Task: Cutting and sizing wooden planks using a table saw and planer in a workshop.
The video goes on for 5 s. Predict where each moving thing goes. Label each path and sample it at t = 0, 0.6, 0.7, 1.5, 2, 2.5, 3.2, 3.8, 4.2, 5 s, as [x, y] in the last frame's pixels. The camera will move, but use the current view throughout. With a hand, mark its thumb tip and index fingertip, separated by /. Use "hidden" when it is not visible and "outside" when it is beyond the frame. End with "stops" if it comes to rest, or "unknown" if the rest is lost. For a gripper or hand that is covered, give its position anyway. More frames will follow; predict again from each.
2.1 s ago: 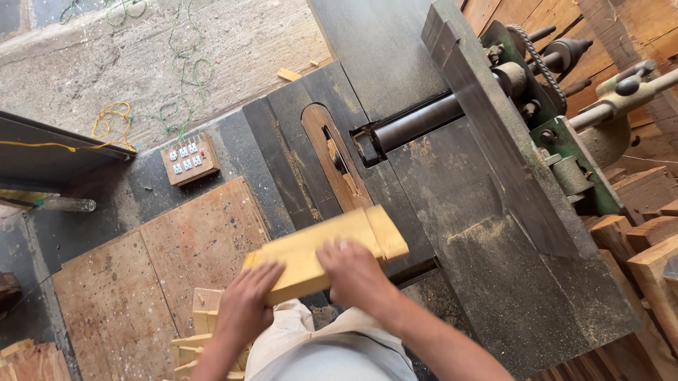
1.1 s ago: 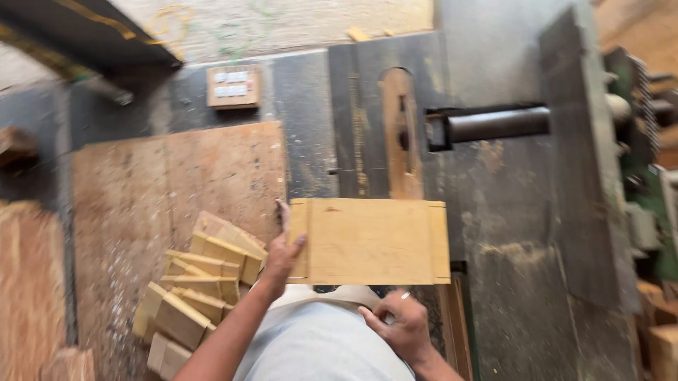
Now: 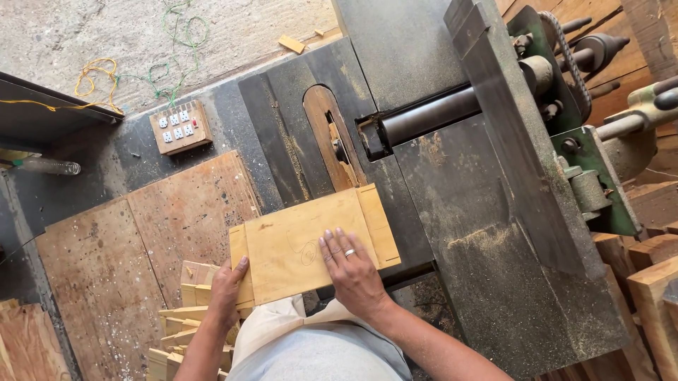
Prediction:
short yellow tenoned plank: [312, 246] [312, 239] [312, 239] [306, 230] [304, 228] [313, 265] [325, 275] [318, 244] [317, 238] [314, 232]
left hand: [245, 256]/[253, 255] [242, 254]/[250, 256] [241, 253]/[249, 256] [235, 240]/[245, 247] [235, 237]/[243, 248] [251, 284]/[252, 270] [256, 307]/[255, 280] [245, 271]/[257, 249] [246, 267]/[256, 242] [254, 262]/[253, 235]
right hand: [342, 263]/[323, 239] [344, 259]/[319, 232] [342, 257]/[319, 229] [335, 253]/[316, 212] [335, 251]/[316, 208] [354, 283]/[330, 252] [339, 292]/[318, 275] [333, 258]/[314, 237] [331, 253]/[313, 230] [330, 252]/[309, 220]

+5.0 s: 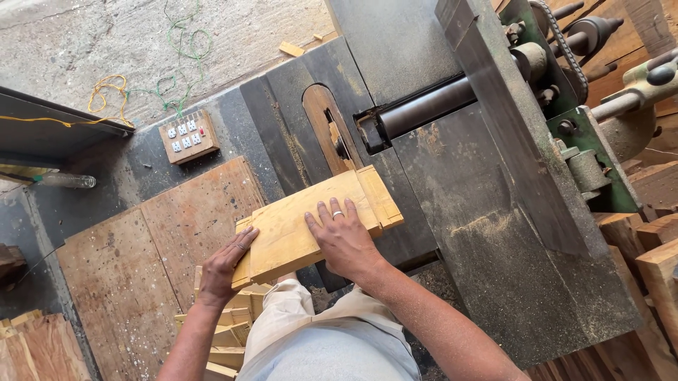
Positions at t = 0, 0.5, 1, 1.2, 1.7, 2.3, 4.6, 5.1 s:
short yellow tenoned plank: [316, 225] [310, 225] [309, 225] [309, 220] [333, 259] [328, 274] [255, 232] [255, 232]
long tenoned wooden plank: hidden hidden hidden hidden hidden hidden outside [304, 380]
left hand: [258, 257]/[256, 230] [250, 253]/[254, 222] [244, 253]/[253, 220] [246, 251]/[255, 219] [260, 295]/[258, 264] [271, 368]/[278, 342] outside outside
right hand: [331, 245]/[309, 213] [331, 246]/[308, 205] [329, 242]/[313, 209] [328, 238]/[314, 212] [355, 284]/[330, 262] [332, 316]/[296, 302] unknown

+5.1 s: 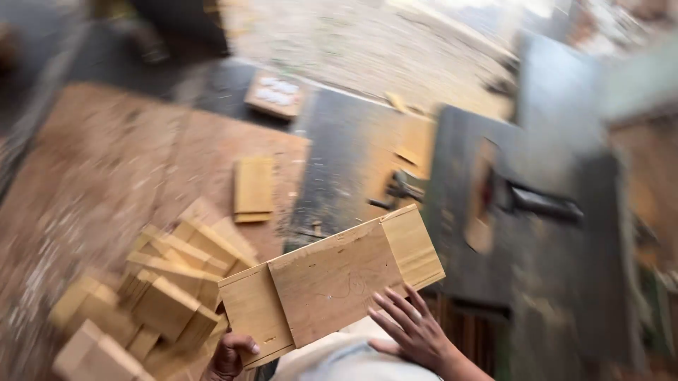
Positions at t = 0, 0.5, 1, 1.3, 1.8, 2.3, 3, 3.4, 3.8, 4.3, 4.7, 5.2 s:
long tenoned wooden plank: [333, 284] [420, 281] [436, 245] [437, 240] [440, 236] [445, 240] [449, 236] [452, 233] [450, 233] [452, 230] stops
left hand: [253, 344]/[258, 324] [338, 288]/[337, 281] [373, 225]/[363, 222] [374, 219]/[364, 217] [378, 208]/[364, 203] [378, 205]/[364, 210] [380, 201]/[367, 207] [383, 200]/[370, 208] [381, 197]/[368, 207] [382, 195]/[370, 208] [379, 195]/[364, 210] [377, 194]/[359, 212]
right hand: [374, 340]/[382, 306] [439, 325]/[450, 274] [443, 290]/[457, 243] [446, 282]/[461, 237] [447, 278]/[464, 233] [471, 268]/[468, 235] [483, 256]/[474, 231] [484, 254]/[474, 228] [487, 254]/[476, 224] [492, 254]/[477, 219] [498, 253]/[480, 215] [501, 253]/[481, 213]

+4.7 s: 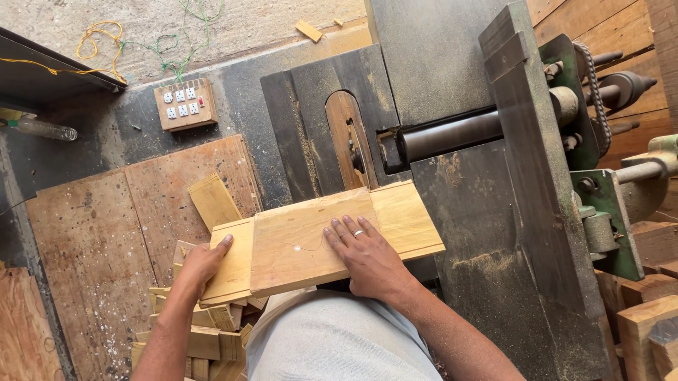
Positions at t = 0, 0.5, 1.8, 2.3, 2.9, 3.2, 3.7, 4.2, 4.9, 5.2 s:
long tenoned wooden plank: [320, 241] [318, 240] [319, 269] [313, 291] [299, 289] [306, 285] [321, 280] [329, 262] [325, 244] [326, 240]
left hand: [230, 237]/[227, 257] [230, 236]/[226, 259] [231, 261]/[222, 282] [223, 286]/[215, 293] [202, 285]/[207, 294] [168, 304]/[195, 289] [231, 319]/[214, 288] [235, 306]/[221, 280] [238, 269]/[215, 244] [238, 266]/[216, 242]
right hand: [362, 267]/[327, 227] [362, 268]/[327, 225] [393, 261]/[386, 238] [424, 201]/[412, 199] [394, 274]/[406, 252] [412, 270]/[415, 262] [426, 283]/[412, 274] [369, 279]/[347, 257] [367, 264]/[341, 237] [365, 260]/[341, 233]

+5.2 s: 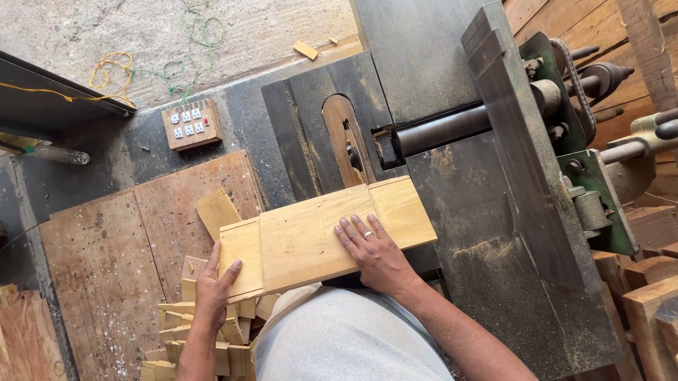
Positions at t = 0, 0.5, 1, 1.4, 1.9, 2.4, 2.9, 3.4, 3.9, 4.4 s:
long tenoned wooden plank: [324, 236] [323, 234] [322, 232] [321, 232] [320, 232] [330, 280] [330, 274] [323, 278] [313, 254] [305, 241]
thin wood offcut strip: hidden hidden hidden hidden hidden hidden [397, 240] [448, 371] hidden hidden
left hand: [239, 263]/[218, 243] [239, 259]/[218, 239] [238, 257]/[217, 237] [237, 256]/[217, 236] [239, 256]/[218, 235] [248, 298]/[231, 284] [249, 280]/[249, 279] [242, 289]/[245, 291] [232, 275]/[232, 290] [223, 257]/[226, 262]
right hand: [362, 252]/[338, 227] [364, 251]/[338, 223] [363, 249]/[337, 221] [363, 248]/[336, 220] [366, 254]/[337, 222] [362, 314]/[351, 265] [394, 255]/[398, 237] [443, 335]/[438, 316] [308, 292]/[316, 242] [307, 271]/[318, 224]

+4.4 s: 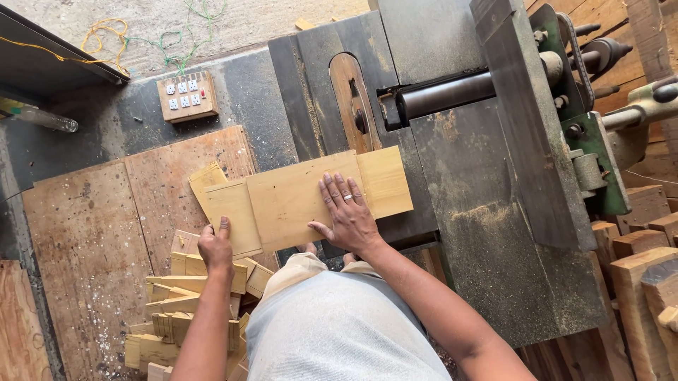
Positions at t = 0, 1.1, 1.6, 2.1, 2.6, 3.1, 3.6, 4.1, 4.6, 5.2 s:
long tenoned wooden plank: [307, 201] [308, 194] [307, 191] [306, 189] [305, 185] [303, 182] [301, 179] [301, 175] [299, 170] [297, 163]
left hand: [225, 215]/[227, 222] [230, 204]/[227, 208] [229, 203]/[225, 206] [229, 200]/[226, 203] [227, 196]/[223, 200] [226, 193]/[222, 197] [225, 191]/[221, 195] [224, 187]/[220, 191] [222, 181]/[217, 184] [221, 174]/[217, 179]
right hand: [309, 228]/[322, 182] [306, 214]/[325, 172] [305, 214]/[324, 170] [309, 204]/[324, 167] [307, 200]/[322, 162] [304, 196]/[319, 158] [304, 194]/[318, 156] [303, 189]/[318, 151] [301, 184]/[315, 145] [299, 176]/[314, 138]

